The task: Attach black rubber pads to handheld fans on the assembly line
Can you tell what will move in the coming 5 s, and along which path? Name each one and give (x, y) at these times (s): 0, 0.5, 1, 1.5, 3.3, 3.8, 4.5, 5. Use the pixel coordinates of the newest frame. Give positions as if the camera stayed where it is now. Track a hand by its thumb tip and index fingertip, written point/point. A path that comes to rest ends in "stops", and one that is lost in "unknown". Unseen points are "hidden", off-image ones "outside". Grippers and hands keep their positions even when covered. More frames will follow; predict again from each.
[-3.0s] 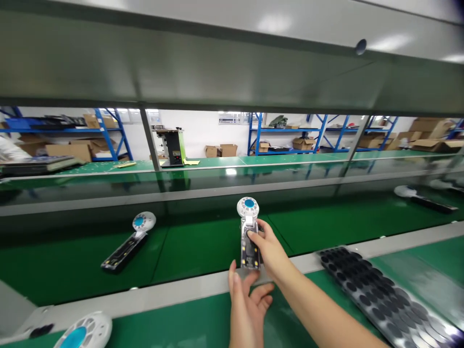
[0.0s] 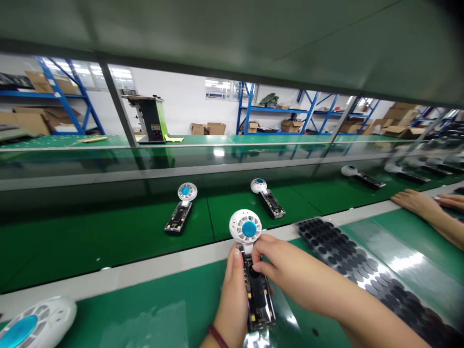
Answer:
white and black handheld fan: (252, 269) (251, 268) (253, 269) (256, 271) (281, 200) stops
white and black handheld fan: (181, 209) (181, 209) (181, 209) (181, 209) (244, 263) (244, 263) (248, 269) (250, 268)
right hand: (263, 263)/(261, 270) (258, 264)/(255, 271) (260, 270)/(257, 273) (252, 270)/(250, 244) (262, 325)/(249, 273) unknown

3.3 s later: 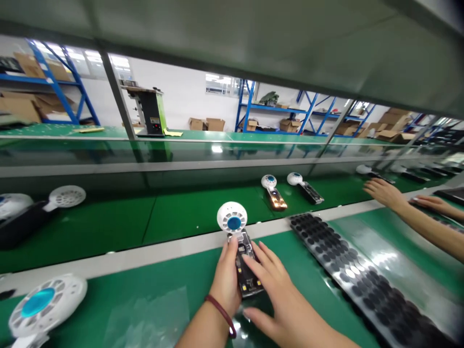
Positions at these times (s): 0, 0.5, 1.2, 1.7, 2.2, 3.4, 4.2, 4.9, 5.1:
left hand: (234, 236)/(246, 238) (233, 235)/(244, 244) (231, 237)/(247, 244) (231, 239)/(248, 249) (230, 238)/(250, 250) (232, 237)/(243, 240) stops

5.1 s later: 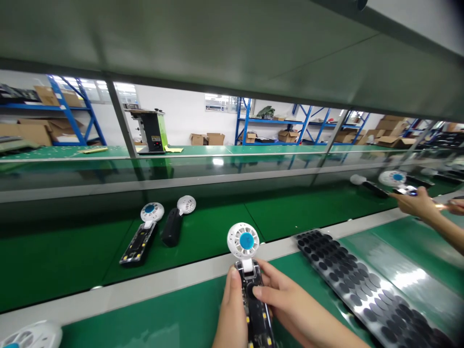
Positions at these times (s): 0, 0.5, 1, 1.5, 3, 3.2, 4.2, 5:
white and black handheld fan: (251, 283) (253, 284) (251, 262) (284, 207) stops
white and black handheld fan: (178, 220) (178, 220) (178, 220) (178, 220) (244, 297) (249, 297) stops
left hand: (235, 267)/(246, 265) (234, 269)/(246, 266) (224, 262)/(233, 255) (223, 262)/(235, 258) (238, 264)/(254, 279) (234, 264)/(254, 284) (238, 265)/(256, 265) (239, 268)/(251, 258)
right hand: (254, 291)/(244, 265) (252, 293)/(248, 266) (252, 248)/(248, 240) (237, 204)/(237, 195) unknown

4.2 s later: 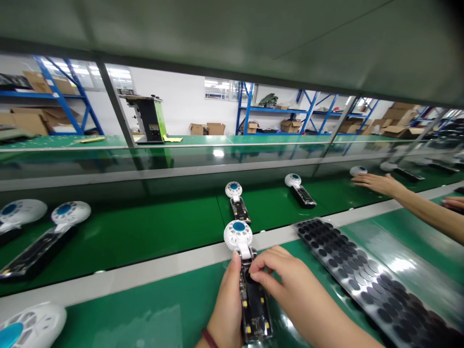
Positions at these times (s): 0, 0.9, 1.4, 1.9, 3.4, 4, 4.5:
white and black handheld fan: (249, 280) (248, 279) (248, 229) (312, 186) stops
white and black handheld fan: (237, 202) (237, 202) (237, 202) (269, 195) (252, 271) stops
left hand: (237, 252)/(256, 252) (239, 254)/(250, 244) (221, 246)/(224, 241) (226, 246)/(229, 243) (238, 252)/(253, 258) (237, 253)/(256, 251) (240, 257)/(248, 249)
right hand: (259, 273)/(253, 281) (251, 271)/(250, 244) (242, 225)/(243, 215) (250, 193)/(254, 184) unknown

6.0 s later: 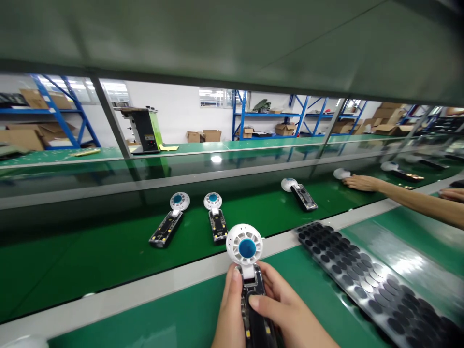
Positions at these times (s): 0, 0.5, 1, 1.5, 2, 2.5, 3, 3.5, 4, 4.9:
white and black handheld fan: (251, 284) (255, 217) (335, 192) stops
white and black handheld fan: (216, 217) (216, 217) (216, 217) (243, 281) (241, 284) (242, 283) (244, 288) (250, 288) (248, 286) (232, 213)
left hand: (236, 268)/(248, 261) (227, 259)/(232, 252) (229, 260)/(236, 253) (239, 262)/(244, 258) (238, 263)/(243, 262) (234, 263)/(247, 266) (233, 264)/(248, 260) (233, 263)/(250, 262) (231, 263)/(247, 257) (221, 257)/(222, 251)
right hand: (252, 296)/(245, 265) (257, 212)/(257, 206) (242, 205)/(244, 195) outside/(264, 319) unknown

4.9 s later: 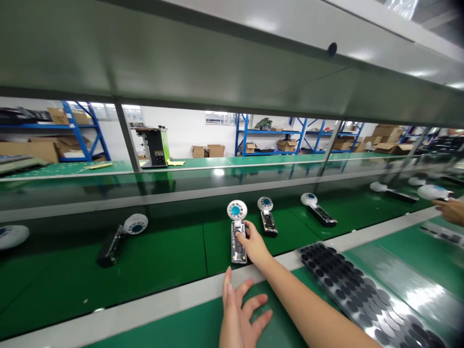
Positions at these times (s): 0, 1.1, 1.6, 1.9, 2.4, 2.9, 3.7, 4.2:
white and black handheld fan: (238, 232) (257, 238) stops
white and black handheld fan: (268, 216) (265, 311) (263, 306) (263, 307) (268, 318) (268, 319) (265, 317) (265, 314)
left hand: (227, 276)/(227, 270) (246, 283)/(262, 291) (240, 282)/(261, 291) (240, 281)/(253, 283) (244, 287)/(253, 274) (245, 286)/(251, 271) (243, 287)/(252, 278) (246, 287)/(251, 276)
right hand: (238, 229)/(239, 223) outside unknown

